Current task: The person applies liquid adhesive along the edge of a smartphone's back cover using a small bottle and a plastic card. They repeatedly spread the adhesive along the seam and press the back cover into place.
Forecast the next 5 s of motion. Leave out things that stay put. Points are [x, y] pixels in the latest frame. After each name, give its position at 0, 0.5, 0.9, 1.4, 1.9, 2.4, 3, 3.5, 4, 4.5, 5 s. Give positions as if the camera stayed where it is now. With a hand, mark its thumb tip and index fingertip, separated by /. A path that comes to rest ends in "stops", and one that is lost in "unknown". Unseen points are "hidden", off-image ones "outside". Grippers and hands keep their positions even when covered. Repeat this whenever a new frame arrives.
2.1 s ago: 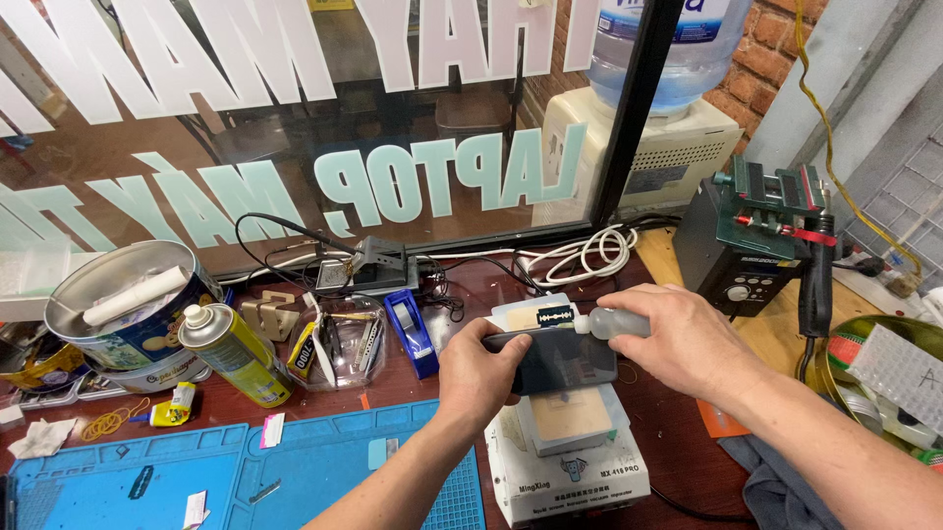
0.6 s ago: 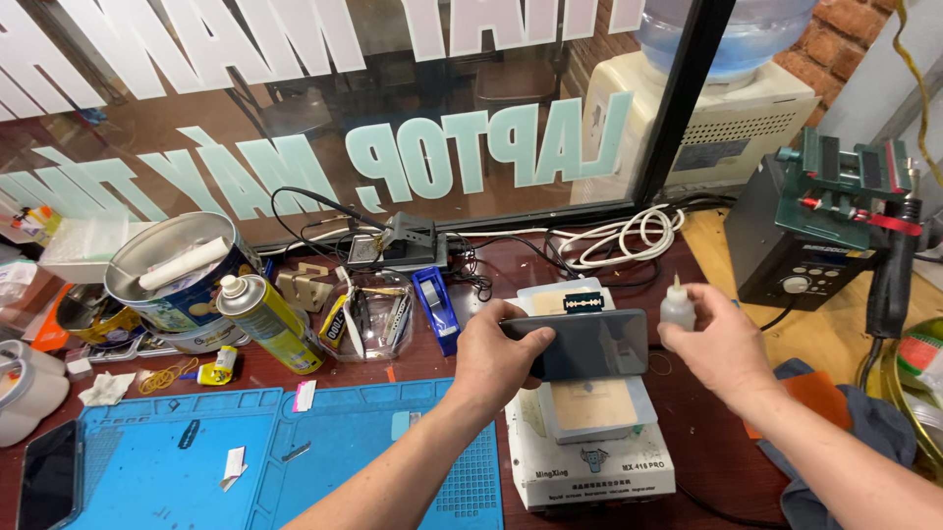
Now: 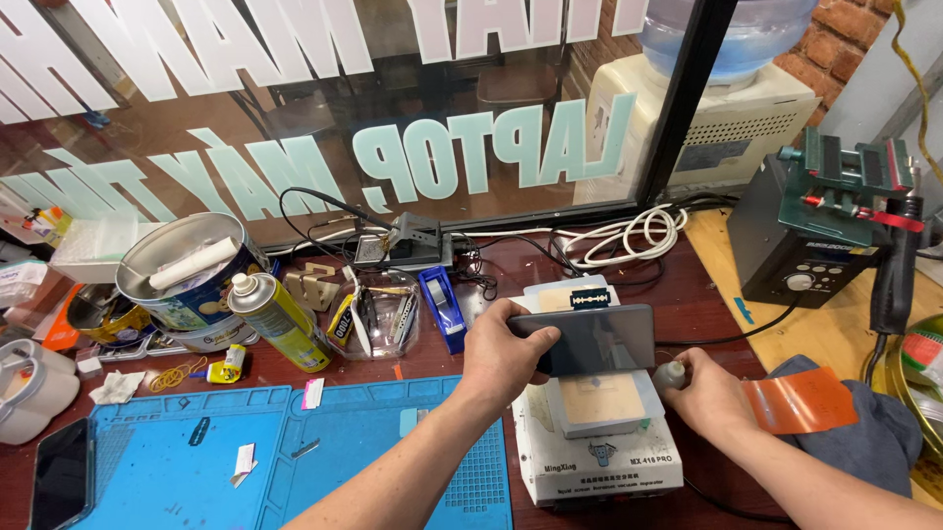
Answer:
dark grey smartphone: [584, 342] [582, 345] [578, 343] [569, 346] [561, 349] [579, 344] [581, 344] [579, 343] [578, 344] [579, 340] [576, 348]
double-edge razor blade: [589, 297] [589, 297] [590, 304] [554, 305] [583, 306] [611, 306] [610, 307] [595, 301] [590, 300] [580, 303] [580, 303]
left hand: [556, 332]/[534, 324] [557, 333]/[532, 326] [538, 326]/[537, 322] [550, 331]/[540, 328] [551, 331]/[540, 331] [549, 330]/[543, 325] [550, 329]/[540, 326] [548, 330]/[536, 326] [548, 330]/[538, 327] [545, 327]/[535, 323] [484, 326]/[484, 338]
right hand: [668, 393]/[679, 366] [621, 289]/[617, 271] [596, 308]/[600, 302] [564, 311]/[561, 300] [553, 316]/[557, 313] [620, 311]/[623, 302] [618, 311]/[621, 303] [593, 305]/[599, 298] [588, 309]/[596, 309] [622, 282]/[624, 264] [593, 329]/[594, 327]

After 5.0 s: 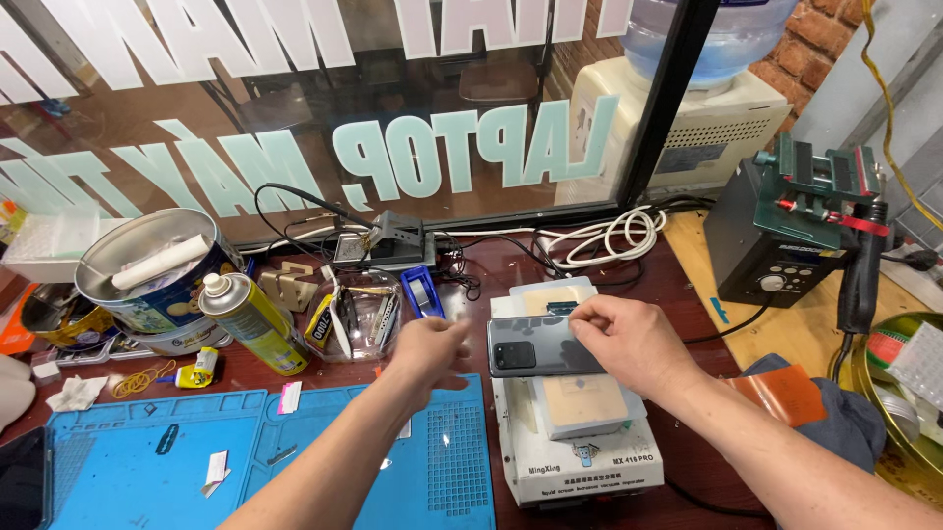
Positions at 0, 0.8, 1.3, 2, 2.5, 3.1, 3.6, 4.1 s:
dark grey smartphone: [557, 346] [535, 345] [552, 344] stops
small translucent squeeze bottle: [646, 376] [646, 376] [646, 376] [646, 376] [646, 376] [657, 338] [624, 288] [616, 286]
left hand: [465, 325]/[464, 337] [374, 400]/[374, 403] [392, 411]/[390, 413] [504, 333]/[503, 347] [508, 328]/[504, 340] [515, 330]/[507, 331] stops
right hand: [575, 328]/[574, 326] [537, 356]/[544, 342] [555, 356]/[562, 342] [677, 337]/[664, 334] [676, 320]/[671, 323] [645, 352]/[654, 331] [632, 305]/[605, 270] [627, 300]/[599, 272]

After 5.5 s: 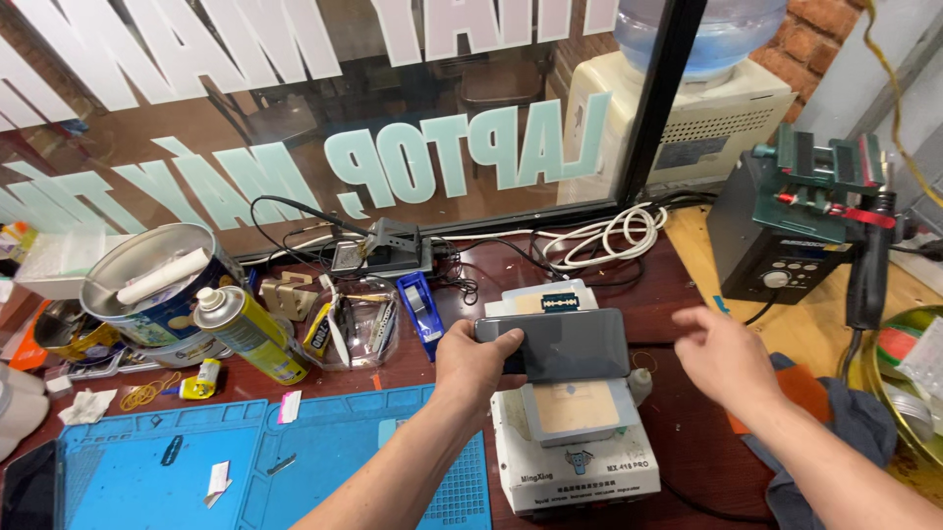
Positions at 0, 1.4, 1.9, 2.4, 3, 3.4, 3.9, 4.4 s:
double-edge razor blade: [560, 302] [569, 306] [599, 288] [625, 309] [610, 316] stops
left hand: [518, 331]/[504, 331] [533, 332]/[508, 329] stops
right hand: [683, 341]/[680, 316] [581, 312]/[574, 303] [602, 291]/[608, 282] [630, 314]/[630, 307] [619, 320]/[618, 308] [611, 317]/[616, 310] [613, 317]/[618, 314] [605, 316]/[613, 322]

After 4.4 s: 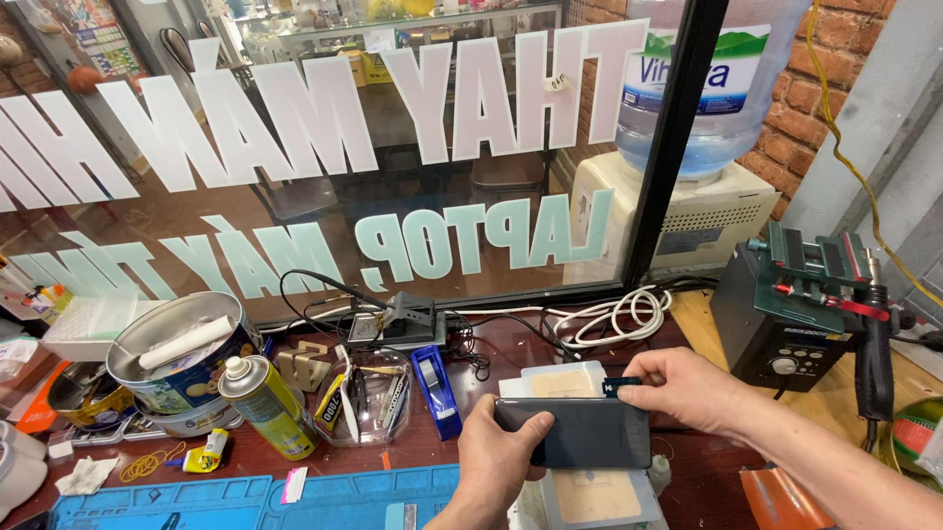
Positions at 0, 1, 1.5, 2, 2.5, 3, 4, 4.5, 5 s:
double-edge razor blade: [620, 387] [609, 386] [607, 389] [607, 392] [602, 392] [604, 387] [588, 386] [581, 384] [574, 385]
right hand: [616, 394]/[624, 401] [614, 397]/[625, 398] [611, 397]/[622, 398] [610, 398]/[620, 402] [603, 395]/[612, 401] [601, 395]/[607, 400] [591, 394]/[598, 399] [580, 392]/[586, 395] [575, 393]/[582, 397]

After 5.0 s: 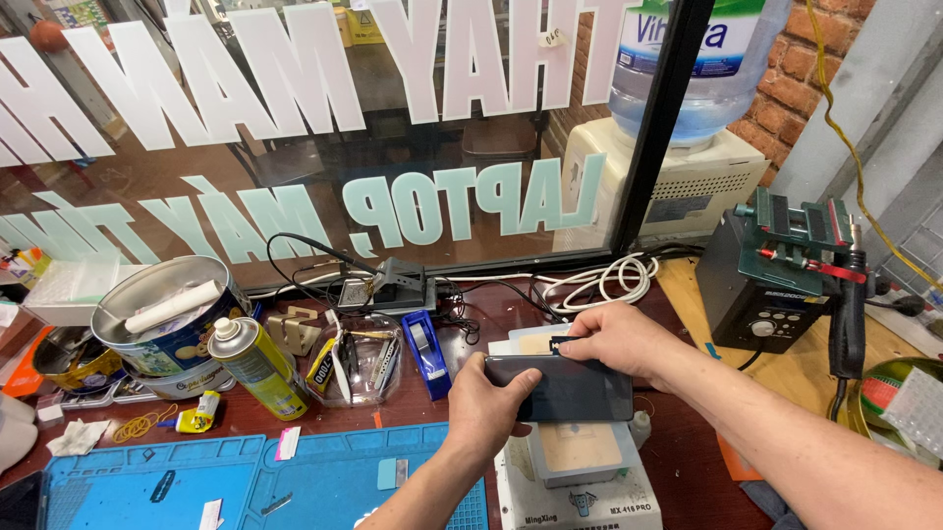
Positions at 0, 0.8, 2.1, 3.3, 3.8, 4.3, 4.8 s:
orange plastic card: [740, 459] [740, 459] [740, 459] [740, 459] [740, 459] [774, 441] [737, 305]
right hand: [564, 352]/[571, 356] [562, 354]/[568, 354] [558, 350]/[564, 350] [690, 405]/[699, 408] [697, 395]/[697, 401] [777, 412]/[781, 389] [763, 296]/[756, 289]

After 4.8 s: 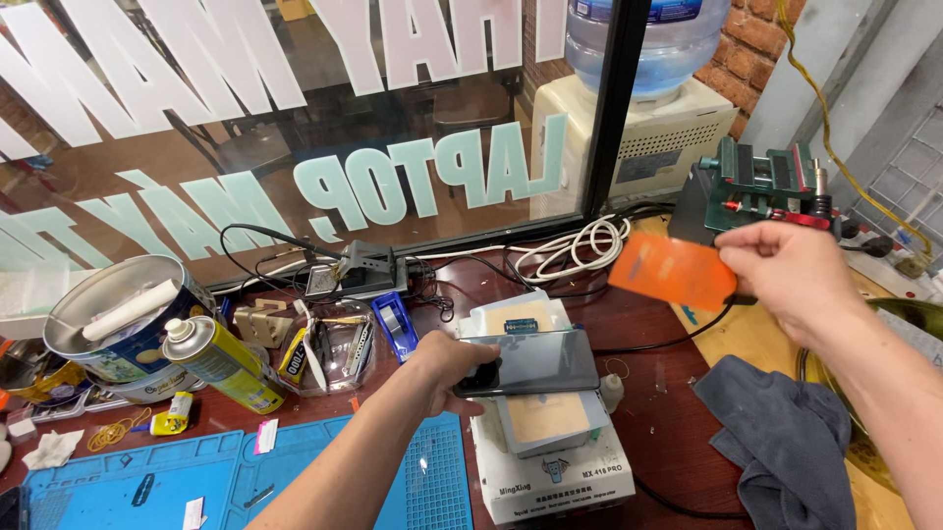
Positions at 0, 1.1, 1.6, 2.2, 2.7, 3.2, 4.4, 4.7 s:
orange plastic card: [673, 271] [238, 421] [211, 499] [181, 456] [182, 426] [144, 445] [176, 456] [176, 442]
black-handled cutting tool: hidden hidden hidden hidden hidden [322, 391] [387, 413] [395, 418]
left hand: [499, 350]/[489, 363] [381, 399]/[389, 407] [341, 401]/[360, 389] [289, 402]/[303, 397] [321, 401]/[327, 396] [290, 404]/[297, 404] [311, 395]/[327, 398] [305, 386]/[318, 389]
right hand: [725, 255]/[719, 249] [411, 389]/[420, 400] [371, 402]/[368, 368] [351, 345]/[357, 353] [395, 326]/[406, 334] [337, 391]/[348, 380] [368, 376]/[363, 413] [362, 384]/[361, 406]

